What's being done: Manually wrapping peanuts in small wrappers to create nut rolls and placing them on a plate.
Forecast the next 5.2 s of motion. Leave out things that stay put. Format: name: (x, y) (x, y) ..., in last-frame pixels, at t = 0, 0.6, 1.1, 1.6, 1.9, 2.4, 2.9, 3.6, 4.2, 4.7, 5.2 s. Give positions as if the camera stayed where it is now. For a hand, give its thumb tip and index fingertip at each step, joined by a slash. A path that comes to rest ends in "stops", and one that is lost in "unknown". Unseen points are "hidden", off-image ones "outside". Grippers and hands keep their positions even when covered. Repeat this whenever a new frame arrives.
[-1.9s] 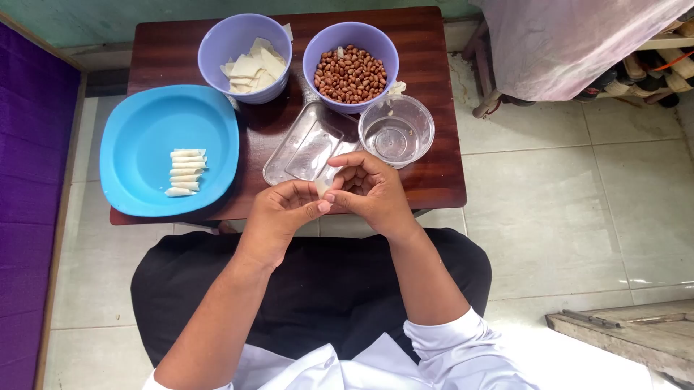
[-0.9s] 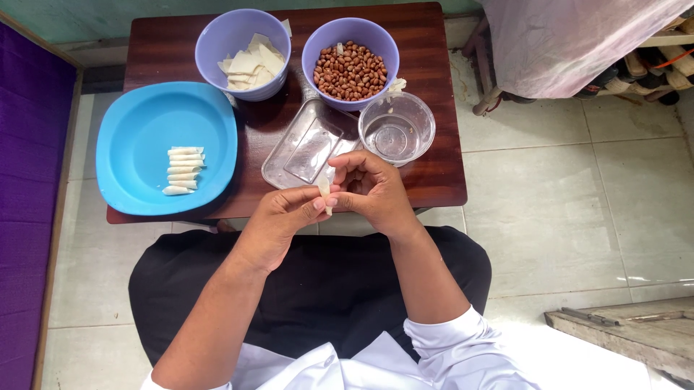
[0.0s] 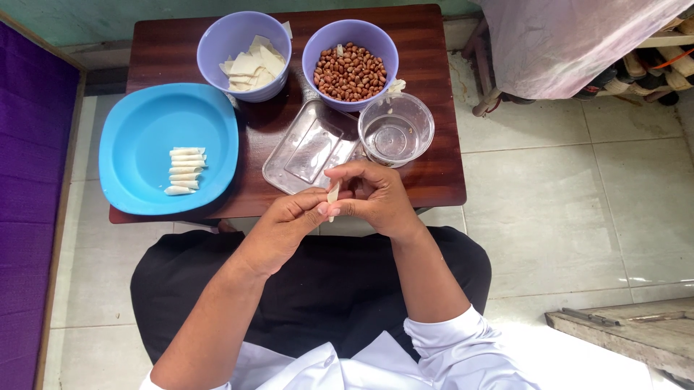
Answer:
small white nut roll: (333, 196) (339, 193) (330, 188) (327, 193) (325, 192) (318, 196) (319, 202) (274, 231) (207, 250) (139, 153) (165, 129)
left hand: (329, 204)/(347, 202) (334, 199)/(345, 201) (321, 187)/(331, 198) (331, 199)/(328, 197) (321, 192)/(319, 193) (320, 196)/(318, 195) (325, 211)/(333, 219) (280, 237)/(275, 217) (216, 254)/(210, 239) (137, 161)/(141, 144) (157, 145)/(155, 131)
right hand: (322, 213)/(326, 174) (331, 208)/(335, 168) (323, 203)/(327, 159) (321, 203)/(324, 173) (320, 203)/(322, 179) (322, 203)/(325, 190) (325, 205)/(327, 201) (274, 236)/(272, 236) (210, 255)/(202, 260) (149, 153)/(135, 153) (180, 126)/(168, 129)

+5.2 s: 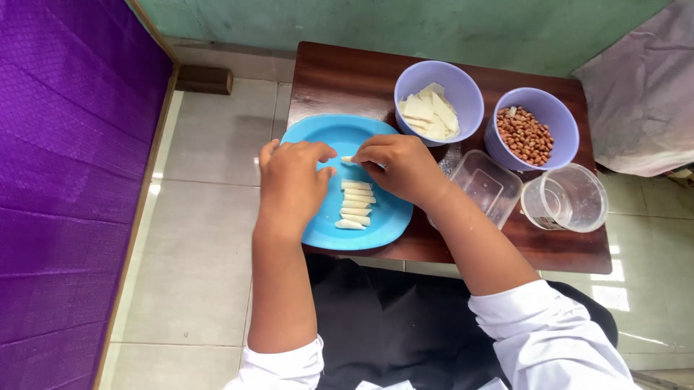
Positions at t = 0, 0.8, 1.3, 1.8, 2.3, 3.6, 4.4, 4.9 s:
small white nut roll: (350, 160) (352, 178) stops
left hand: (328, 173)/(333, 159) (330, 178)/(341, 176) (333, 179)/(341, 176) (341, 185)/(344, 171) (379, 217)/(373, 181) (421, 127)/(410, 117) (413, 122)/(422, 109) (406, 122)/(420, 109)
right hand: (364, 159)/(358, 162) (367, 179)/(361, 178) (369, 178)/(362, 173) (377, 189)/(367, 177) (426, 245)/(424, 221) (426, 114)/(432, 112) (440, 124)/(435, 121) (429, 123)/(428, 118)

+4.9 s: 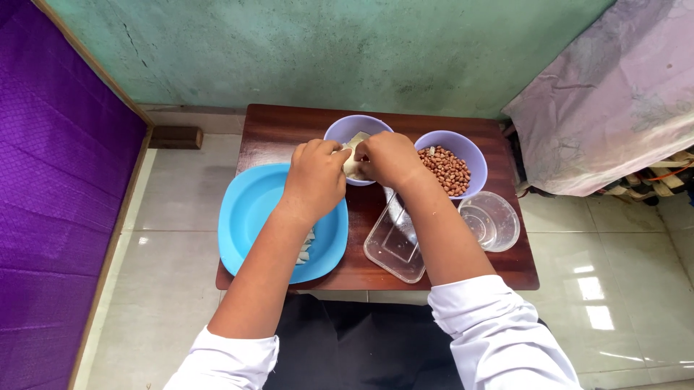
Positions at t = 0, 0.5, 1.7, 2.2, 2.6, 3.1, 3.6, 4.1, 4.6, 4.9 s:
thin white square wrapper: hidden (353, 165) (357, 162) (355, 162) (355, 163) (357, 158) (375, 191) (411, 244) (408, 254) (407, 255)
left hand: (335, 169)/(348, 157) (337, 170)/(346, 160) (348, 168)/(350, 156) (351, 170)/(352, 159) (351, 169)/(352, 159) (350, 170)/(350, 149) (375, 196)/(377, 180) (403, 251)/(411, 239) (390, 251)/(406, 238) (393, 249)/(400, 244)
right hand: (361, 167)/(361, 163) (362, 167)/(361, 164) (365, 172)/(363, 163) (359, 173)/(357, 168) (363, 170)/(360, 167) (372, 157)/(373, 150) (386, 190)/(385, 185) (419, 253)/(420, 246) (426, 258)/(422, 250) (414, 263)/(418, 253)

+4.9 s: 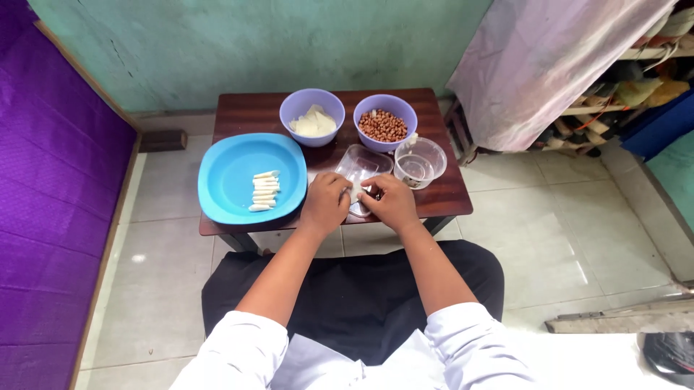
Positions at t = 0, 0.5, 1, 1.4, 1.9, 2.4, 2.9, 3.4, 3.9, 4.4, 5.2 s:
left hand: (345, 190)/(351, 187) (345, 195)/(352, 187) (346, 198)/(353, 186) (348, 197)/(352, 186) (352, 191)/(352, 175) (353, 190)/(351, 170) (350, 194)/(354, 180) (353, 197)/(356, 177) (353, 200)/(356, 187) stops
right hand: (360, 195)/(362, 186) (361, 195)/(363, 187) (367, 190)/(362, 185) (366, 190)/(365, 178) (359, 198)/(363, 168) (358, 202)/(362, 175) (359, 199)/(365, 179) (360, 199)/(365, 183) (360, 199)/(364, 176) (361, 201)/(365, 176) (361, 200)/(364, 186)

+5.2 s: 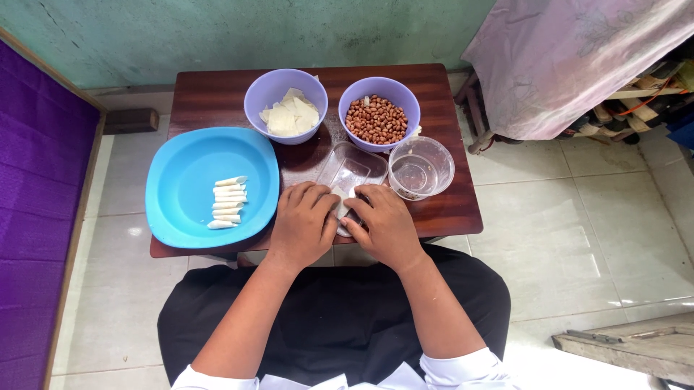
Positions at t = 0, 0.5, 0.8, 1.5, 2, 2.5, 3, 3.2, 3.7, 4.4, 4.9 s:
left hand: (333, 212)/(337, 199) (336, 216)/(340, 203) (332, 212)/(333, 193) (333, 214)/(339, 200) (333, 212)/(337, 199) (327, 212)/(333, 203) (337, 215)/(333, 206) (334, 214)/(335, 204) (334, 212)/(336, 199) (362, 135)/(366, 134) (366, 131)/(364, 129)
right hand: (344, 219)/(348, 201) (343, 219)/(349, 181) (345, 221)/(348, 196) (342, 220)/(348, 187) (343, 221)/(346, 195) (343, 220)/(348, 200) (345, 214)/(352, 203) (347, 214)/(353, 203) (347, 213)/(349, 204) (392, 130)/(390, 132) (385, 131)/(381, 128)

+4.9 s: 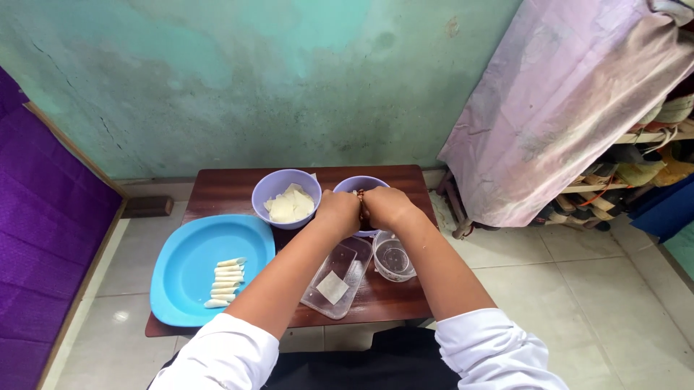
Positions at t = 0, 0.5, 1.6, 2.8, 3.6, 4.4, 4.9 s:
left hand: (354, 218)/(353, 216) (359, 216)/(359, 213) (327, 292)/(328, 280) (331, 295)/(332, 290) stops
right hand: (371, 219)/(368, 216) (377, 216)/(379, 213) (339, 282)/(335, 278) (343, 290)/(339, 287) (342, 292)/(339, 291) stops

